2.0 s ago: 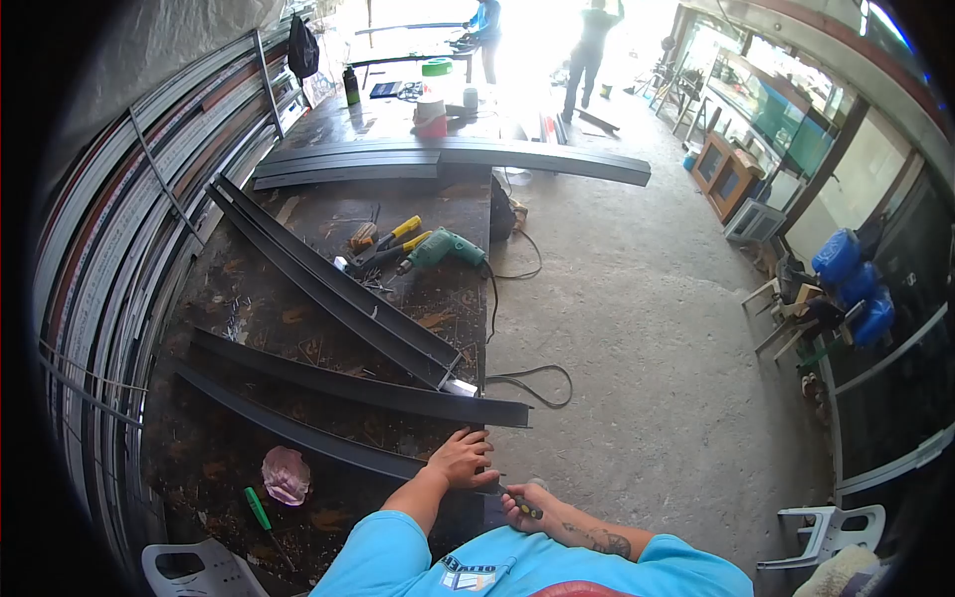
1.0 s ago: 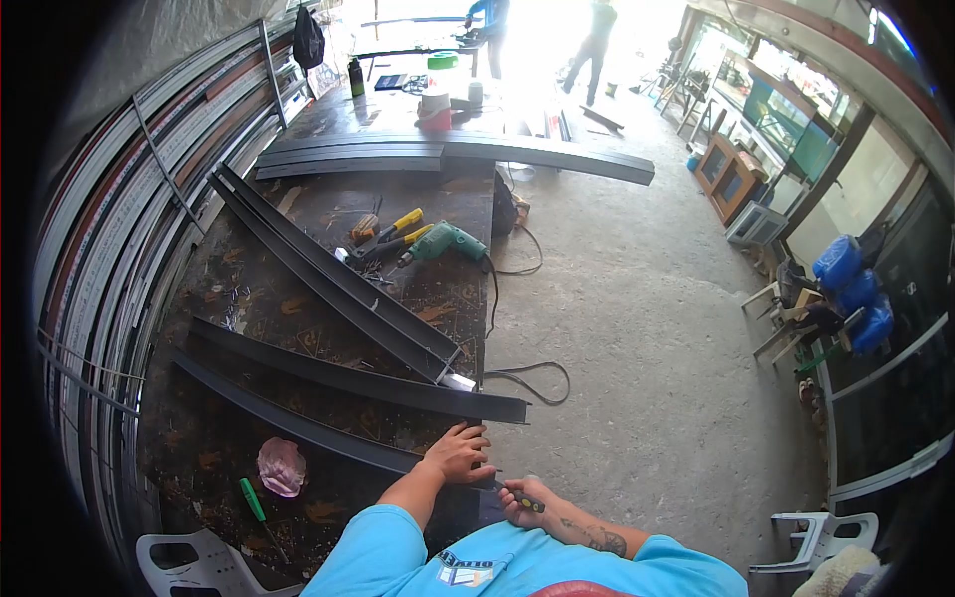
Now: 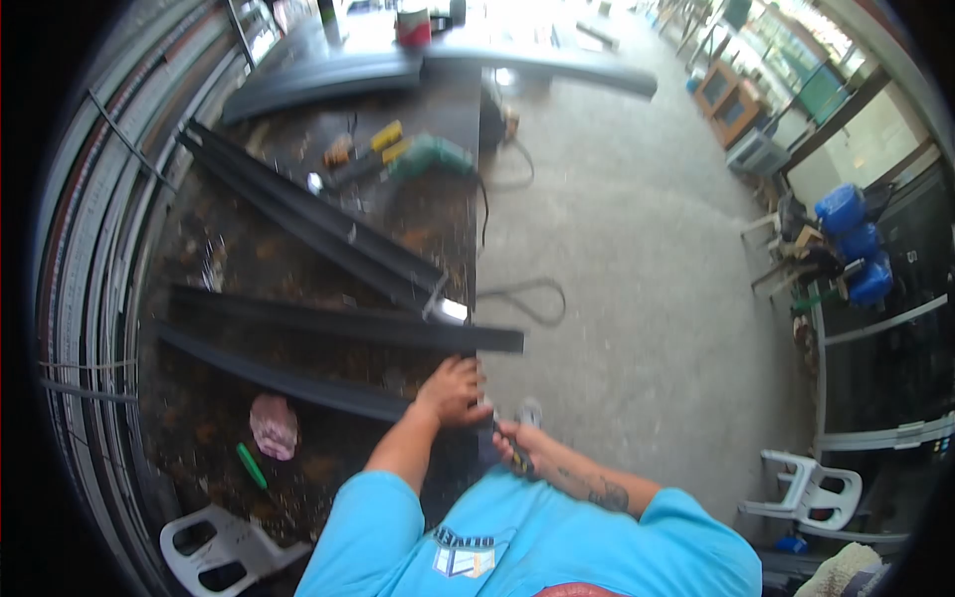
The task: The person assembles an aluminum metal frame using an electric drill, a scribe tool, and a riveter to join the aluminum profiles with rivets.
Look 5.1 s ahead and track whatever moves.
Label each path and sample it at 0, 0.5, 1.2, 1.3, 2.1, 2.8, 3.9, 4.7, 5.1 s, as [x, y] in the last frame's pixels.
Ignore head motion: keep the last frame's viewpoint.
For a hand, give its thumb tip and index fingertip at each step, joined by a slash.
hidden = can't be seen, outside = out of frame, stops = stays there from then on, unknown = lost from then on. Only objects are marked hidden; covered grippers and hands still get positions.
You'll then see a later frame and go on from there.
metal file with black and yellow handle: [512, 445] [512, 455] [510, 451] [508, 451] [516, 429] [517, 421] [521, 402] [549, 438] [621, 431]
dark aluminum channel profile: [310, 388] [336, 396] [343, 399] [341, 398] [342, 400] [343, 401] [344, 406] [340, 396] [323, 387]
left hand: [488, 411]/[480, 395] [487, 401]/[477, 396] [483, 393]/[474, 393] [483, 398]/[476, 398] [480, 390]/[473, 390] [480, 390]/[473, 391] [481, 391]/[472, 389] [487, 395]/[481, 394] [479, 345]/[474, 356]
right hand: [502, 423]/[497, 436] [503, 434]/[497, 429] [500, 436]/[492, 430] [495, 434]/[485, 428] [495, 414]/[493, 417] [506, 404]/[503, 411] [504, 397]/[504, 398] [540, 420]/[536, 430] [623, 410]/[616, 414]

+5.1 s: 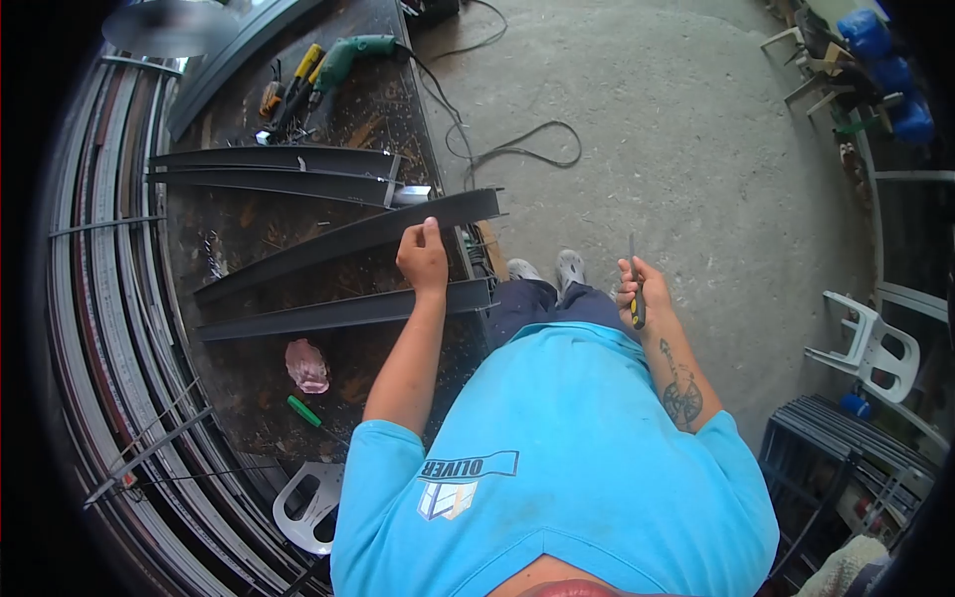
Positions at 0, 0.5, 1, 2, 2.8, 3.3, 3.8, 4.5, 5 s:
metal file with black and yellow handle: [636, 284] [540, 206] [548, 226] [657, 255] [683, 256] [682, 252] [682, 253] [680, 254] [640, 229]
dark aluminum channel profile: [343, 242] [343, 242] [343, 242] [223, 280] [230, 108] [357, 278] [385, 274] [401, 267] [388, 262]
left hand: [438, 220]/[440, 233] [394, 321]/[399, 325] [375, 328]/[381, 326] [161, 310]/[163, 292] [142, 312]/[107, 306] [289, 321]/[282, 286] [319, 312]/[319, 274] [338, 291]/[347, 263] [329, 294]/[329, 263]
right hand: [634, 257]/[625, 263] [519, 221]/[536, 200] [526, 244]/[539, 213] [619, 272]/[646, 251] [665, 255]/[679, 250] [671, 240]/[683, 236] [662, 256]/[681, 249] [664, 259]/[678, 253] [627, 235]/[637, 230]

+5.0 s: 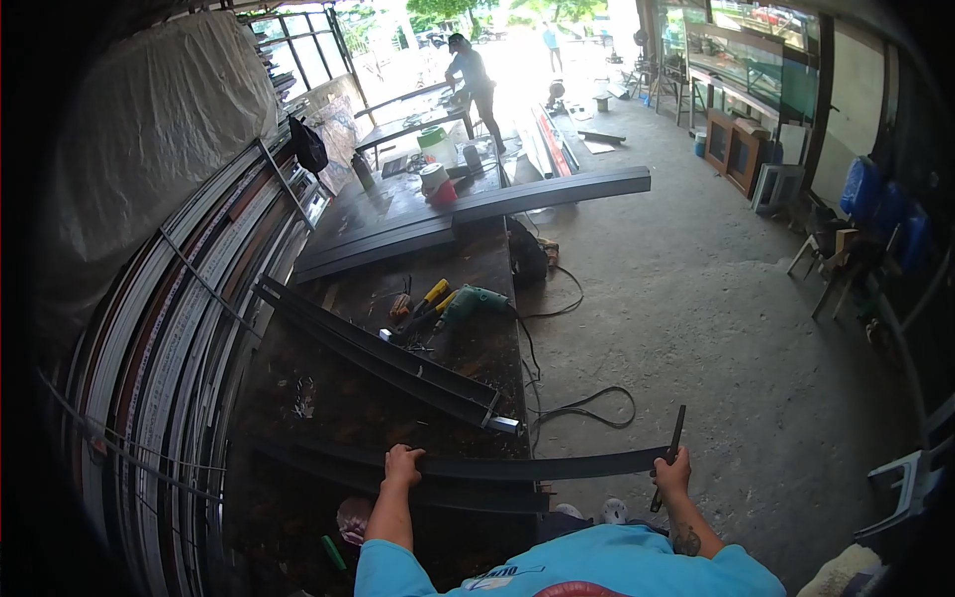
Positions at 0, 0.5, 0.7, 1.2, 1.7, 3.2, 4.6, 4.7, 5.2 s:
metal file with black and yellow handle: [671, 455] [618, 459] [606, 467] [648, 472] [654, 479] [645, 485] [744, 404] [724, 407] [732, 405]
dark aluminum channel profile: [470, 467] [434, 464] [425, 468] [414, 461] [416, 466] [406, 455] [491, 473] [492, 473] [460, 465]
left hand: [413, 473]/[422, 451] [474, 485]/[470, 452] [505, 492]/[504, 459] [506, 480]/[497, 451] [534, 488]/[512, 460] [540, 478]/[518, 455] [503, 457]/[472, 465] stops
right hand: [661, 461]/[669, 457] [608, 465]/[616, 459] [595, 475]/[601, 468] [634, 477]/[641, 469] [642, 485]/[648, 474] [638, 485]/[638, 478] [742, 407]/[747, 411] [723, 410]/[728, 414] [729, 410]/[730, 410]

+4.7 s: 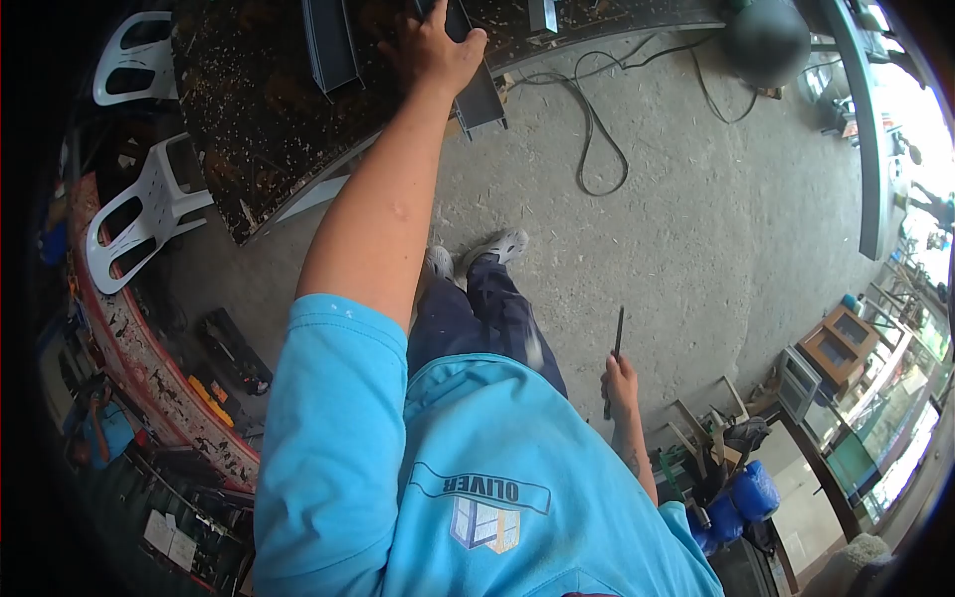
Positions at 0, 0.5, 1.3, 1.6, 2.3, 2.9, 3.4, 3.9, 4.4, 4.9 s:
metal file with black and yellow handle: [615, 358] [616, 370] [543, 368] [532, 361] [551, 274] [492, 168] [503, 175] [542, 199] [512, 173] [554, 230]
dark aluminum channel profile: [440, 30] outside outside outside outside outside outside outside outside outside
left hand: [479, 33]/outside [483, 34]/outside [490, 34]/outside [490, 33]/outside [483, 32]/outside [476, 13]/outside [486, 22]/outside stops
right hand: [611, 359]/[605, 363] [610, 368]/[609, 366] [536, 364]/[540, 359] [525, 359]/[531, 355] [546, 279]/[537, 282] [489, 156]/[484, 191] [498, 156]/[494, 187] [537, 189]/[534, 219] [507, 163]/[502, 184] [535, 247]/[518, 245]

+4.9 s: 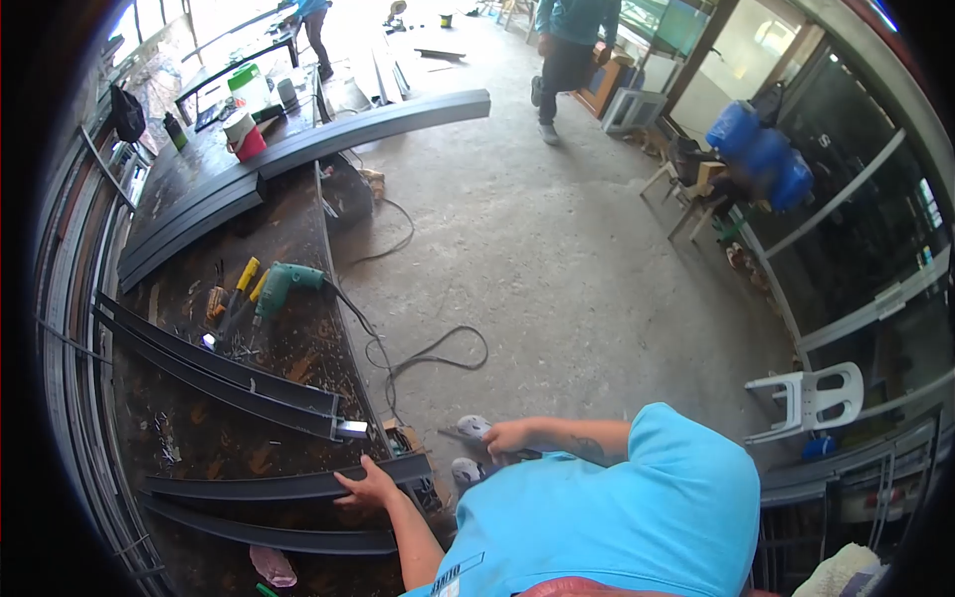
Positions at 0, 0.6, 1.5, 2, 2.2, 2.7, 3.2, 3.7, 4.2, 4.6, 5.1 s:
metal file with black and yellow handle: [480, 439] [469, 487] [438, 481] [430, 478] [429, 477] [425, 463] [427, 468] [423, 439] [432, 436] [425, 432] [422, 432]
dark aluminum channel profile: [284, 487] [279, 493] [280, 478] [284, 476] [284, 476] [283, 476] [288, 474] stops
left hand: [363, 463]/[334, 475] [373, 467]/[358, 466] [378, 442]/[369, 428] stops
right hand: [490, 450]/[490, 458] [456, 475]/[457, 488] [423, 468]/[421, 474] [414, 467]/[410, 471] [416, 465]/[410, 468] [407, 453]/[407, 459] [412, 458]/[410, 460] [413, 439]/[408, 441] [417, 435]/[410, 442] [416, 432]/[408, 438] [409, 432]/[407, 434]

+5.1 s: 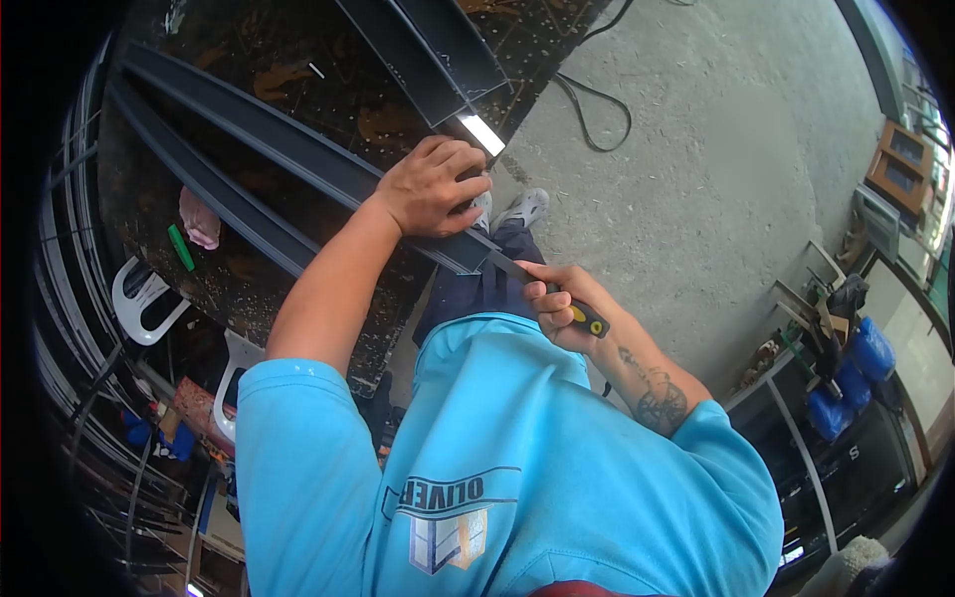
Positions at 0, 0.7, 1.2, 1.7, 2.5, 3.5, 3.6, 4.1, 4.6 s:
metal file with black and yellow handle: [549, 291] [510, 321] [561, 348] [543, 361] [482, 363] [540, 305] [534, 293] [535, 281] [567, 341]
dark aluminum channel profile: [301, 152] [316, 163] [302, 184] [297, 212] [301, 193] [300, 172] [303, 170] [312, 161] [301, 163]
left hand: [473, 208]/[487, 186] [478, 209]/[495, 191] [475, 217]/[489, 201] [481, 234]/[491, 211] [473, 227]/[485, 213] [474, 216]/[481, 202] stops
right hand: [532, 263]/[528, 269] [504, 284]/[498, 277] [573, 337]/[569, 320] [555, 349]/[549, 339] [489, 351]/[484, 325] [528, 277]/[525, 288] [519, 271]/[516, 281] [519, 262]/[501, 265] [576, 321]/[549, 307]

